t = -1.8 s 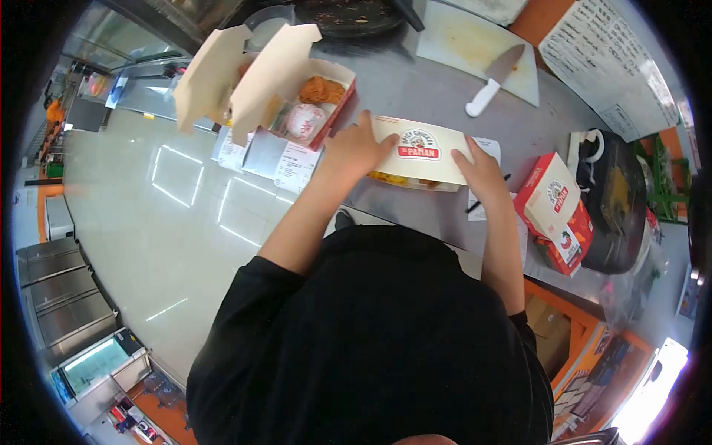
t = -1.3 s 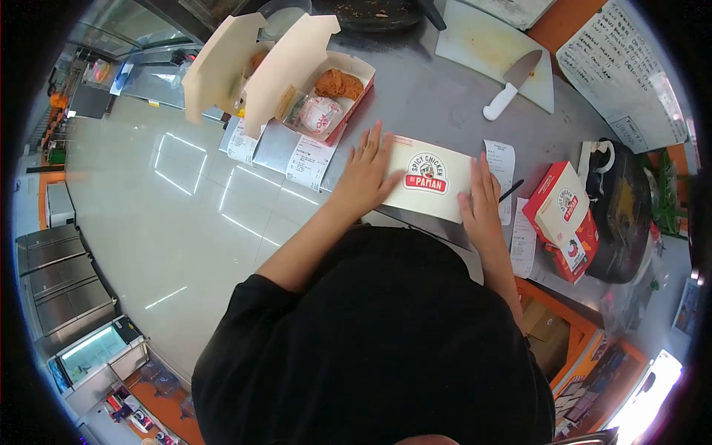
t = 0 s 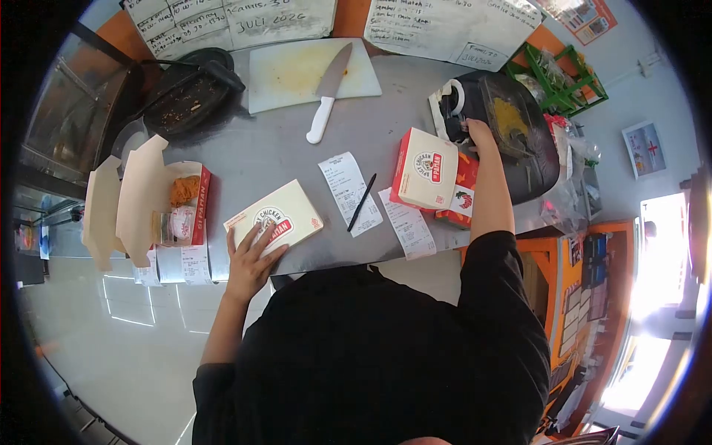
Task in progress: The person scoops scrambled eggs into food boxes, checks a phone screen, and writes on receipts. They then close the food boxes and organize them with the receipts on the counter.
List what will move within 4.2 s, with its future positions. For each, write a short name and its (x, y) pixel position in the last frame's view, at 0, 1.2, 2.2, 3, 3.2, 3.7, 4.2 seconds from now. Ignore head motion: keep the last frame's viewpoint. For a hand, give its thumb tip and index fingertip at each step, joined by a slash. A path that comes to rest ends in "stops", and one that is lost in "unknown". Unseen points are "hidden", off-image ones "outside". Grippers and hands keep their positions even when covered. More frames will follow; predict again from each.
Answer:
cream and red chicken box: (274, 219) (273, 219) (276, 216) (296, 188) (317, 173) (307, 182) (307, 182)
black pen: (362, 202) (362, 202) (362, 202) (362, 202) (362, 202) (353, 201) (340, 186)
left hand: (276, 257)/(287, 247) (275, 258)/(283, 245) (278, 253)/(283, 233) (295, 224)/(273, 170) (325, 205)/(302, 159) (193, 275)/(183, 262) (200, 266)/(196, 252)
right hand: (465, 119)/(463, 124) (474, 138)/(473, 137) (293, 246)/(306, 225) (345, 236)/(341, 217) (346, 236)/(343, 216) (360, 192)/(355, 189) (343, 207)/(347, 192)

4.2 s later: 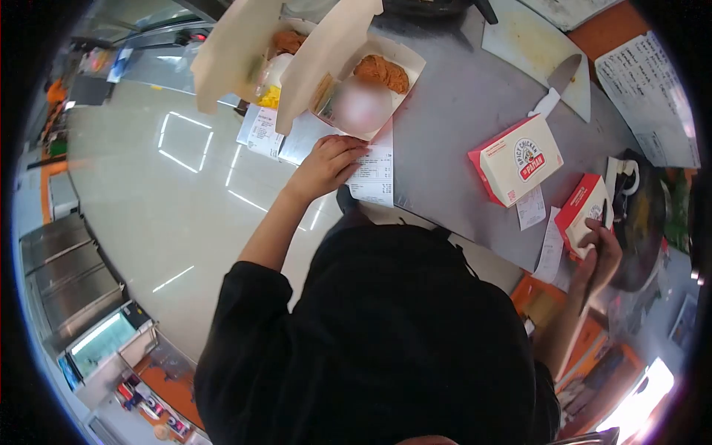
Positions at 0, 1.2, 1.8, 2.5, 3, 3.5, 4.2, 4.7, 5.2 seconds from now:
black pen: (602, 228) (401, 166) (394, 164) (394, 162) (394, 159) (387, 155) (279, 79) (396, 137) (383, 145)
left hand: (357, 168)/(366, 151) (371, 175)/(371, 145) unknown
right hand: (595, 247)/(597, 232) (392, 165)/(394, 164) (395, 160)/(398, 161) (399, 167)/(402, 167) (401, 167)/(403, 168) (399, 168)/(401, 170) (339, 99)/(347, 81) (430, 156)/(435, 143) (401, 173)/(404, 171)

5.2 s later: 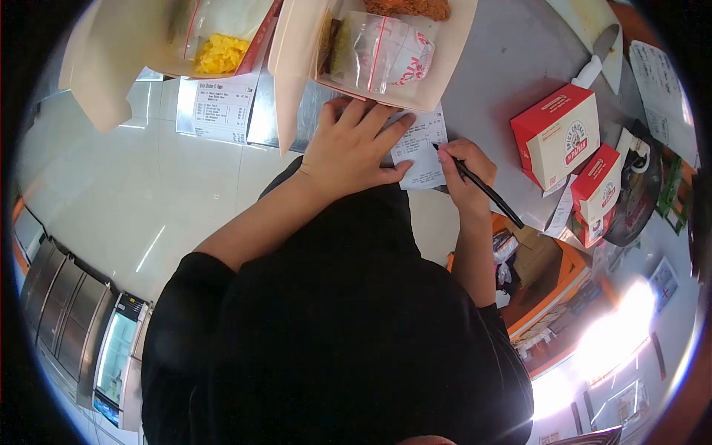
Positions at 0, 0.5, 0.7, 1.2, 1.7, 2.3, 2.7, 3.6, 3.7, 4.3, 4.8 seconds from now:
cream and red chicken box: (384, 47) (384, 47) (384, 47) (384, 47) (384, 47) (377, 70) (419, 157) (385, 72) (389, 69) (393, 85) (393, 81)
black pen: (479, 185) (477, 186) (480, 187) (465, 209) (513, 80) stops
white printed receipt: (422, 148) (422, 148) (422, 148) (422, 148) (422, 148) (469, 120) (496, 90) stops
right hand: (437, 152)/(443, 152) (437, 152)/(442, 153) (438, 153)/(442, 153) (430, 170)/(435, 172) (462, 148)/(457, 124) (478, 157)/(485, 131) (609, 114)/(574, 66) (456, 80)/(482, 14) (469, 65)/(488, 6) (457, 98)/(457, 35) (438, 127)/(416, 87)

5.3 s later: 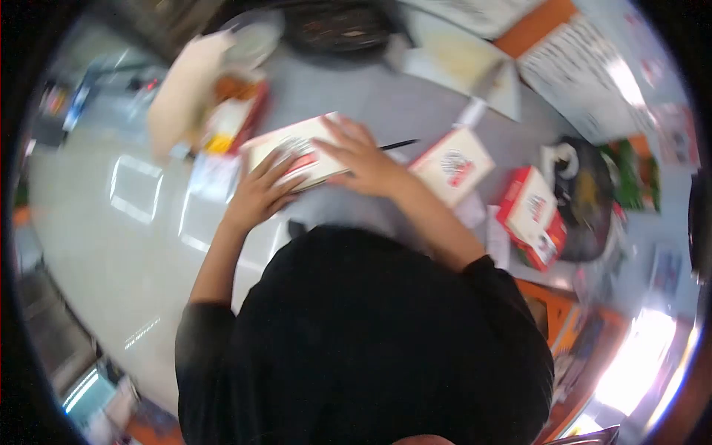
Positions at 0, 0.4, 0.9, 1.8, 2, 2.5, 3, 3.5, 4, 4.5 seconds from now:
cream and red chicken box: (298, 154) (302, 147) (298, 150) (300, 148) (300, 144) (294, 147) (300, 148) (306, 141) (322, 120) (322, 120)
black pen: (394, 145) (394, 145) (394, 145) (394, 145) (394, 145) (394, 145) (394, 145) (394, 145) (387, 142) (422, 137)
left hand: (294, 200)/(306, 174) (298, 184)/(312, 170) (291, 184)/(309, 170) (299, 181)/(308, 167) (304, 185)/(314, 170) (295, 185)/(286, 157) (295, 183)/(299, 159) (302, 175)/(293, 124) (248, 144)/(242, 123) (219, 186)/(228, 165)
right hand: (339, 171)/(325, 140) (572, 179)/(577, 180) (566, 185)/(562, 188) (579, 216)/(577, 213) (560, 190)/(559, 185) (307, 182)/(312, 154) (317, 179)/(331, 158) (358, 159)/(364, 138) (380, 142)/(376, 123) (390, 138)/(385, 125)

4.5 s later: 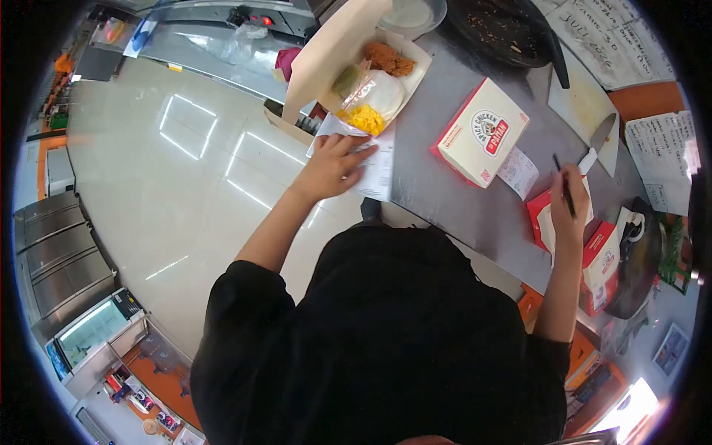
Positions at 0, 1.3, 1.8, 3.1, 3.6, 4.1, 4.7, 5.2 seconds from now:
black pen: (565, 187) (438, 180) stops
left hand: (355, 169)/(374, 149) (381, 169)/(378, 141) stops
right hand: (549, 183)/(549, 169) (402, 160)/(404, 156) (403, 158)/(405, 154) (407, 163)/(410, 162) (407, 165)/(409, 163) stops

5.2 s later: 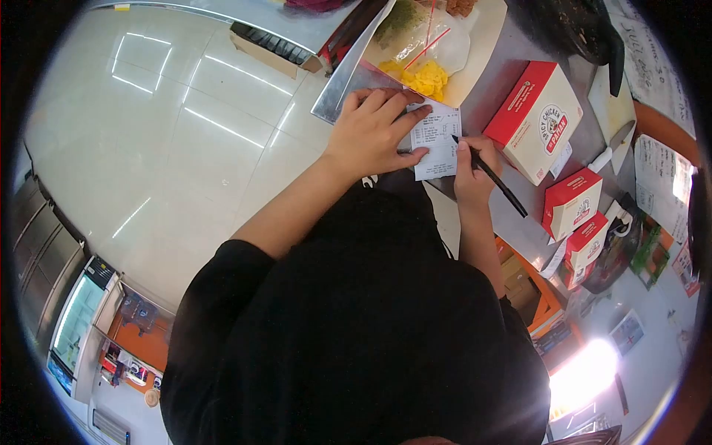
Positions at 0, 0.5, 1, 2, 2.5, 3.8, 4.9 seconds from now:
cream and red chicken box with scrambled eggs: (426, 42) (426, 42) (426, 42) (426, 42) (425, 30) (456, 26) (460, 33)
black pen: (491, 176) (488, 173) (477, 197) (590, 199) (590, 199) (590, 199) hidden
right hand: (459, 143)/(460, 143) (462, 138)/(463, 138) (453, 155)/(455, 156) (591, 184)/(599, 166) outside (513, 33)/(520, 22) (520, 81)/(503, 37)

